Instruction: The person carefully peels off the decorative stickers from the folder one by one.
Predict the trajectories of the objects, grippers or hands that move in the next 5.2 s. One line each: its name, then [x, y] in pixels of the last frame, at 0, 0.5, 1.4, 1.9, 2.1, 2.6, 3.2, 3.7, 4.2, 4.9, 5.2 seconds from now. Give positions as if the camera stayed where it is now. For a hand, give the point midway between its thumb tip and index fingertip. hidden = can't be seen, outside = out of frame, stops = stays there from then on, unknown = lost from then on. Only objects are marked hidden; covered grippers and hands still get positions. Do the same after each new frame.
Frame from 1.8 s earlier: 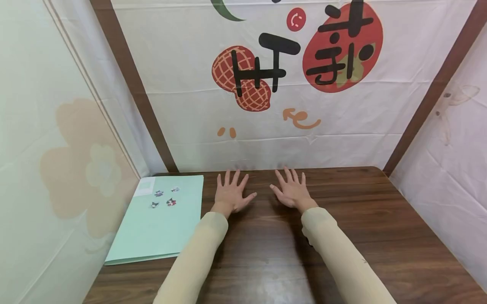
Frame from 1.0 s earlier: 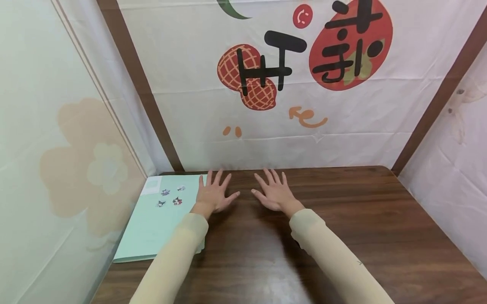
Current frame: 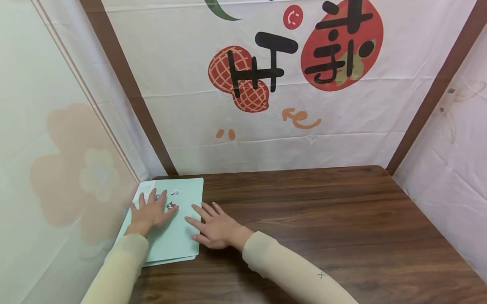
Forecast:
mint green folder: [163, 220] [165, 219] [166, 221] [168, 221] [170, 222] [187, 219] [218, 214] [231, 212] [243, 210] [260, 210] [267, 210]
left hand: [161, 198] [146, 208] [146, 215] [149, 215] [151, 216] [169, 219] [197, 221] [207, 220] [219, 219] [235, 220] [243, 219]
right hand: [179, 226] [171, 244] [173, 254] [176, 252] [178, 252] [203, 245] [236, 239] [247, 237] unknown

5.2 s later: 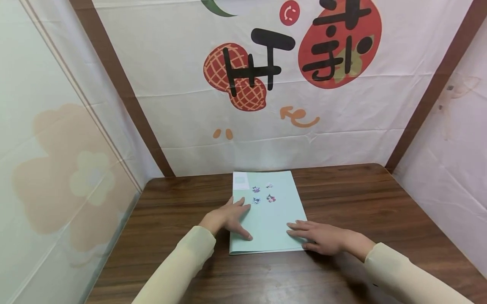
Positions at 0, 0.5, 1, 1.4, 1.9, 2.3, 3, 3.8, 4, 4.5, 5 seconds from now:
mint green folder: [266, 210] [274, 209] [281, 217] [283, 216] stops
red and purple cartoon sticker: [271, 198] [271, 198] [271, 198] [271, 198] [271, 198] [271, 198] [271, 198] [271, 198] [271, 198] [271, 198] [293, 195]
left hand: [242, 220] [250, 218] [255, 225] [257, 225] [258, 221] [260, 226] unknown
right hand: [284, 238] [294, 236] [301, 246] [304, 245] [301, 241] [305, 246] [288, 206] [276, 197] stops

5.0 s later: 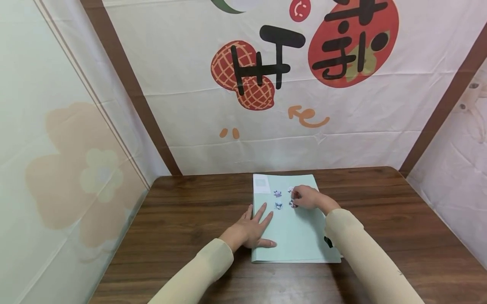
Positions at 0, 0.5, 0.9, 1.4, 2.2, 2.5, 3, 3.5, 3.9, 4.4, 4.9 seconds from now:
red and purple cartoon sticker: [293, 204] [293, 204] [293, 204] [294, 204] [294, 204] [294, 204] [294, 204] [295, 203] [295, 201] [303, 202] [334, 200]
right hand: [283, 199] [281, 198] [281, 198] [282, 198] [284, 198] [284, 198] [284, 198] [285, 197] [286, 195] [295, 195] [325, 195]

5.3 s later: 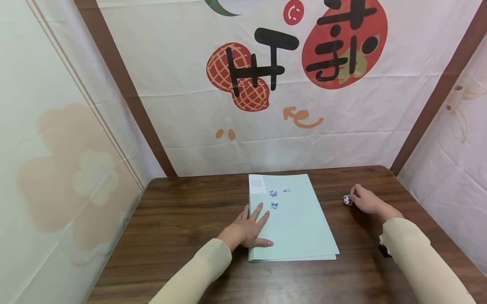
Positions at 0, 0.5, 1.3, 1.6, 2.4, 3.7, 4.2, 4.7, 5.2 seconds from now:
right hand: [341, 196] [339, 199] [339, 201] [338, 200] [335, 200] [278, 197] [268, 202] stops

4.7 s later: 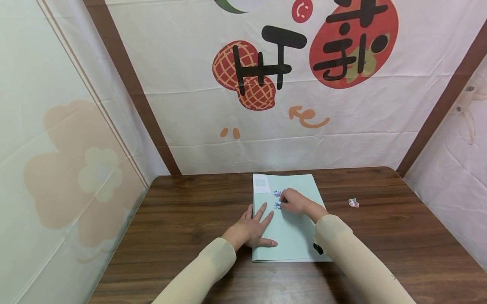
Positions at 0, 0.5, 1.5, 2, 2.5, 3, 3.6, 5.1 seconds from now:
blue cartoon sticker: [279, 205] [278, 206] [278, 205] [279, 206] [279, 205] [280, 204] [282, 202] [343, 205]
right hand: [270, 202] [271, 202] [272, 201] [272, 201] [273, 201] [273, 202] [276, 199] [338, 202]

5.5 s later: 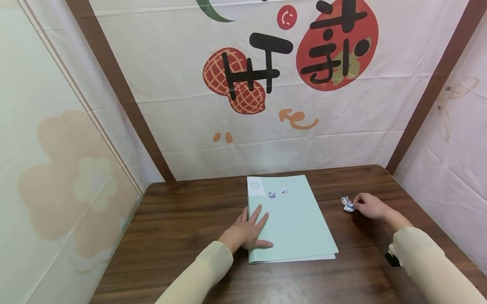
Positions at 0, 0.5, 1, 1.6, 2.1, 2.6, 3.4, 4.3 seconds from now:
right hand: [344, 205] [345, 210] [345, 209] [343, 210] [339, 209] [328, 204] [284, 193] [266, 195]

